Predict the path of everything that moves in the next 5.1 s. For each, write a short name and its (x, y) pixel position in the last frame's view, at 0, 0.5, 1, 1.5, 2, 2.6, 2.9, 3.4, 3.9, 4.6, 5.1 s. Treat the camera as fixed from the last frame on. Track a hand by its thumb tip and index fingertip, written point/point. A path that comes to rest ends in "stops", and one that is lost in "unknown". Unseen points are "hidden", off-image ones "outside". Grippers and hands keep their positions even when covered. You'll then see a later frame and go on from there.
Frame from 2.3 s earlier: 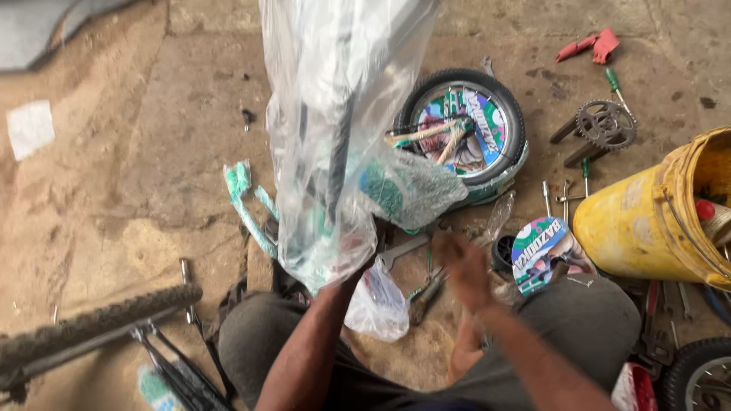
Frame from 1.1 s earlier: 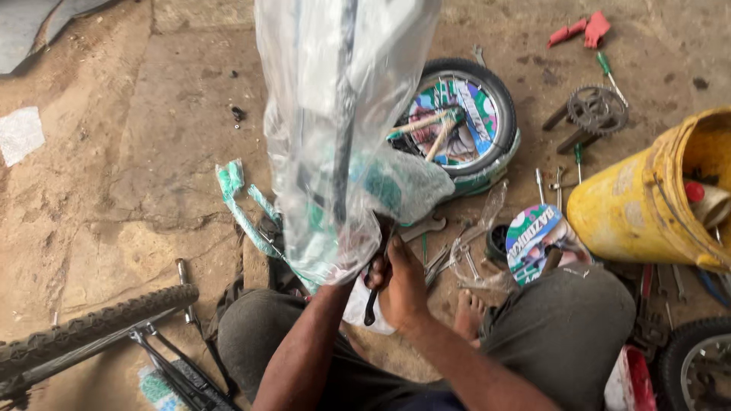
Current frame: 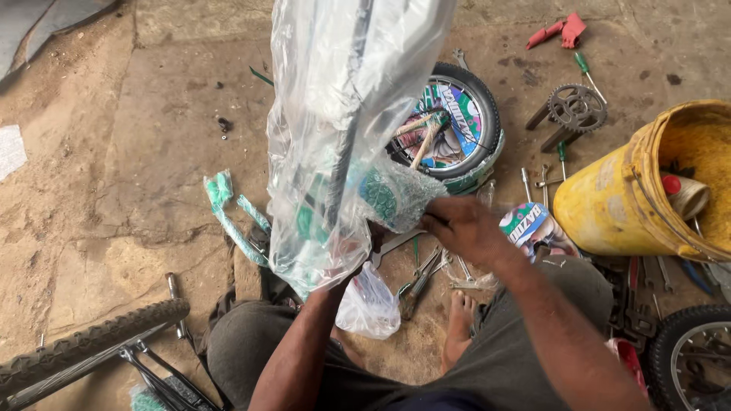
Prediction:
plastic-wrapped bicycle seat with backrest: (352, 154) (336, 150) (309, 155) (322, 161) (325, 160) stops
long steel spanner: (434, 247) (441, 260) (419, 216) hidden hidden hidden (391, 209) (397, 208) (396, 211) (395, 214) hidden
left hand: (352, 217)/(363, 217) (309, 202)/(328, 193) (312, 192)/(327, 179) (323, 190)/(338, 180) (331, 191)/(344, 182) (331, 190)/(343, 181) (331, 189)/(342, 181) (334, 191)/(344, 182) (336, 192)/(344, 182) (340, 194)/(344, 181) (343, 195)/(343, 181)
right hand: (424, 224)/(428, 219) (454, 248)/(438, 253) (417, 231)/(412, 231) (347, 245)/(390, 197) (342, 256)/(379, 198) (342, 259)/(378, 197) (385, 215)/(395, 193) (395, 216)/(398, 200) (392, 220)/(395, 206) (388, 222)/(393, 210) (359, 248)/(383, 208)

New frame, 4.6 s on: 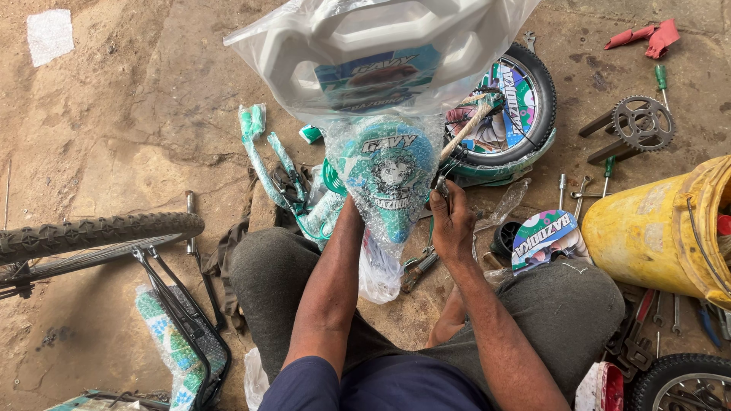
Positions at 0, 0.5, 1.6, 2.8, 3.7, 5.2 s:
plastic-wrapped bicycle seat with backrest: (383, 116) (384, 114) (363, 121) (399, 126) (398, 117) (386, 110)
long steel spanner: (442, 190) hidden (446, 236) (472, 206) (456, 202) (454, 192)
left hand: (384, 156)/(390, 145) (387, 159)/(390, 144) (410, 178)/(408, 190) (407, 193)/(413, 201) (411, 184)/(414, 176) (405, 184)/(408, 183)
right hand: (435, 196)/(439, 184) (398, 214)/(430, 180) (454, 236)/(445, 226) (487, 212)/(485, 209) (451, 203)/(439, 210) (463, 197)/(463, 194)

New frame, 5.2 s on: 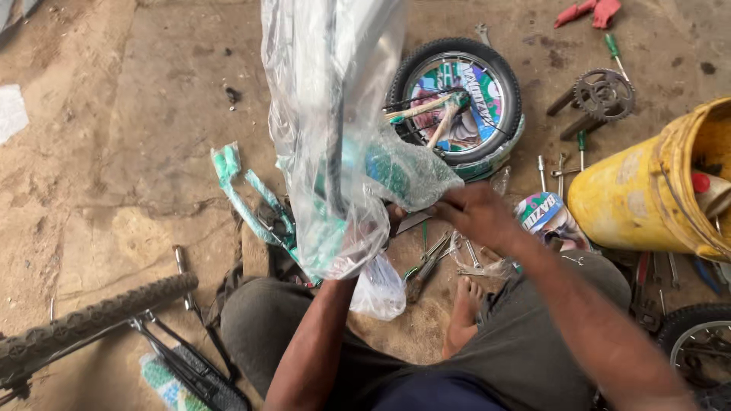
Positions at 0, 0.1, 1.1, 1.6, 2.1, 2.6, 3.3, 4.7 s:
plastic-wrapped bicycle seat with backrest: (348, 143) (346, 146) (381, 156) (349, 160) (329, 156) (370, 153) (325, 160) (337, 158)
long steel spanner: (432, 211) (428, 219) (385, 306) (429, 225) (430, 234) (442, 217) (479, 218) (445, 262)
silver socket wrench: hidden hidden hidden (387, 246) (390, 245) (392, 244) (384, 226) (391, 233)
left hand: (381, 211)/(384, 209) (382, 212)/(385, 211) (396, 219)/(396, 220) (389, 217)/(389, 220) (381, 217)/(380, 221) (405, 218)/(399, 222) (363, 181)/(388, 193) (378, 199)/(394, 209)
right hand: (440, 215)/(441, 211) (447, 213)/(448, 209) (411, 255)/(400, 262) (444, 229)/(442, 227) (425, 242)/(422, 246) (451, 224)/(445, 216) (491, 216)/(472, 225) (434, 275)/(423, 258)

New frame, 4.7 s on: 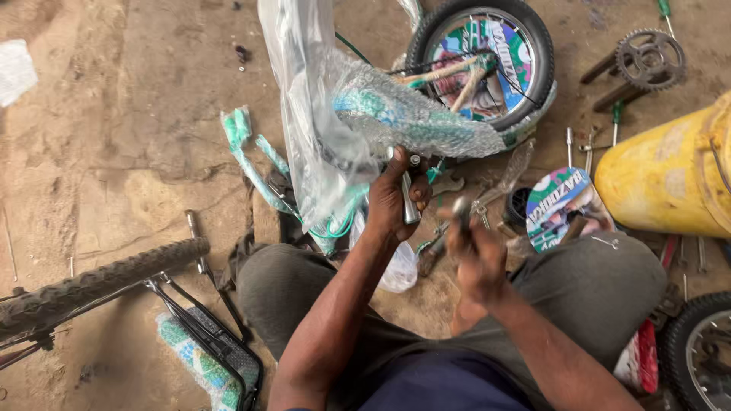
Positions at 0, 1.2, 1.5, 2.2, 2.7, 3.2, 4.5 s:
plastic-wrapped bicycle seat with backrest: (352, 112) (339, 117) (339, 119) (375, 106) (394, 100) (364, 102) (365, 99)
long steel spanner: (463, 226) (397, 257) (395, 263) (451, 187) (450, 193) (441, 182) hidden
silver socket wrench: (407, 194) (403, 197) (400, 202) (402, 210) hidden hidden hidden
left hand: (394, 158)/(411, 168) (391, 147)/(412, 168) (389, 158)/(406, 169) (420, 184)/(415, 193) (402, 181)/(394, 159) (400, 177)/(396, 163) (394, 172)/(404, 178)
right hand: (450, 238)/(439, 221) (389, 266)/(397, 220) (399, 271)/(397, 232) (462, 194)/(467, 182) (447, 200)/(441, 192) (442, 192)/(442, 202) (442, 183)/(429, 185)

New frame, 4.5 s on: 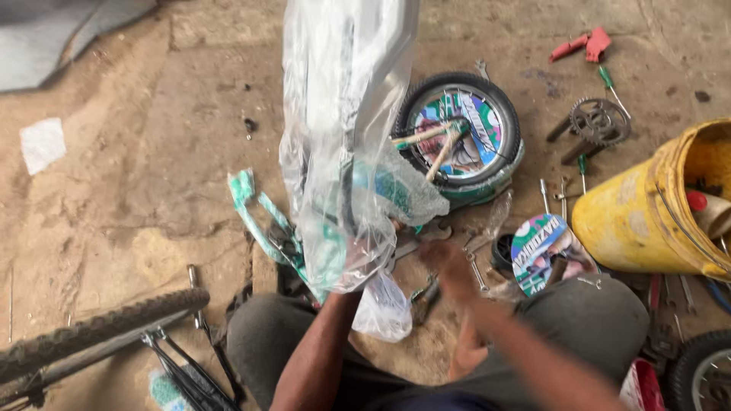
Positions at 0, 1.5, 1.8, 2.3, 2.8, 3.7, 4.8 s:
plastic-wrapped bicycle seat with backrest: (352, 154) (321, 160) (310, 164) (318, 167) (338, 175) (327, 165) (316, 166)
long steel spanner: hidden (425, 212) (426, 219) (429, 230) (370, 316) (405, 262) (428, 209)
left hand: (381, 217)/(391, 222) (379, 214)/(383, 235) (378, 212)/(385, 232) (370, 216)/(379, 233) (373, 227)/(385, 242) (362, 218)/(385, 228) (350, 222)/(369, 228)
right hand: (425, 223)/(414, 226) (437, 218)/(441, 216) (401, 243)/(402, 254) (440, 241)/(445, 255) (385, 275)/(373, 302) (403, 255)/(391, 266) (435, 216)/(439, 222)

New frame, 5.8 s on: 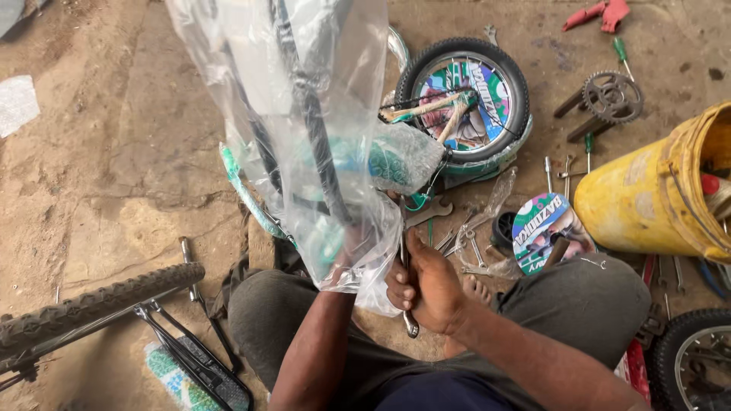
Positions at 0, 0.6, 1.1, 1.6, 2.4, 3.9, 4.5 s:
plastic-wrapped bicycle seat with backrest: (320, 143) (341, 147) (324, 144) (325, 135) (320, 139) (334, 139) (337, 143)
long steel spanner: (405, 280) (436, 209) (438, 219) (441, 228) (413, 265) (440, 220) (381, 297)
right hand: (419, 240)/(400, 267) (445, 213)/(450, 209) (403, 222)/(400, 240) (450, 242)/(443, 267) (419, 271)/(399, 304) (455, 223)/(461, 239) (394, 267)/(378, 305)

